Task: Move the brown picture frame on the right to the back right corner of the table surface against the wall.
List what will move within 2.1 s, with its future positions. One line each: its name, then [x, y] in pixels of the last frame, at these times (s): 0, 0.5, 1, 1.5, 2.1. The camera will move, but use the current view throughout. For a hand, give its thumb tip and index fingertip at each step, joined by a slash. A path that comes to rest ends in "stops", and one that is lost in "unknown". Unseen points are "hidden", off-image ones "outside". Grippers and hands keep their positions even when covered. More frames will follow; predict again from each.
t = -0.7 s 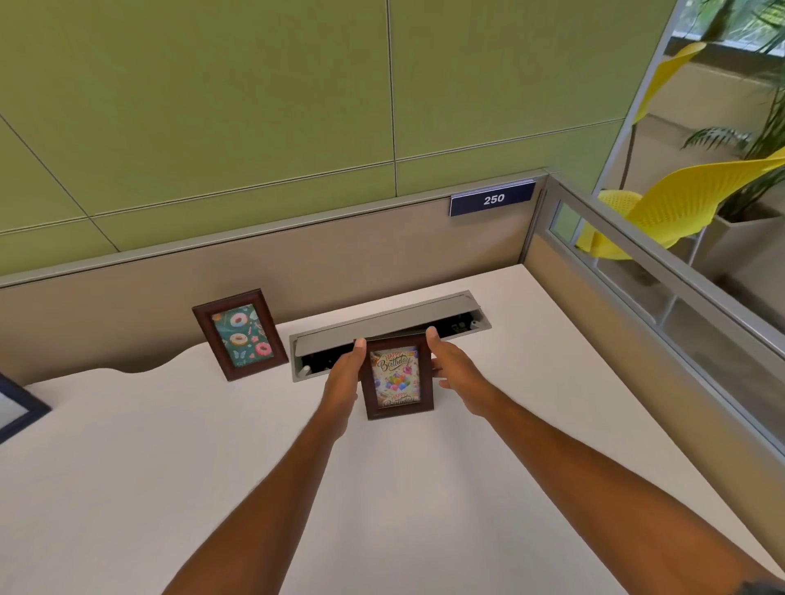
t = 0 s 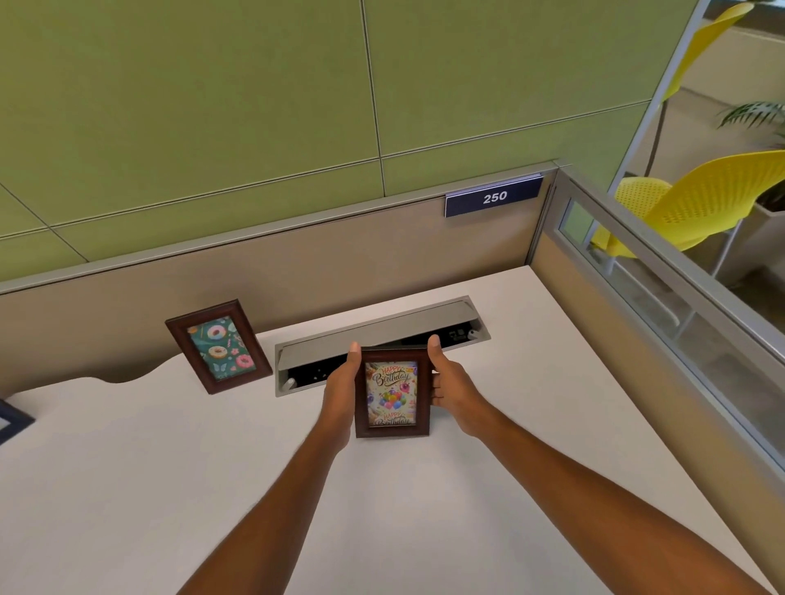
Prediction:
brown picture frame with birthday card: [392, 393] [452, 374] [531, 323] [537, 273] [530, 266]
left hand: [355, 347]/[382, 362] [414, 326]/[440, 339] [497, 270]/[523, 287] [507, 228]/[532, 244] [504, 226]/[526, 242]
right hand: [432, 340]/[412, 363] [494, 324]/[472, 344] [579, 271]/[549, 294] [579, 229]/[556, 248] [571, 226]/[552, 242]

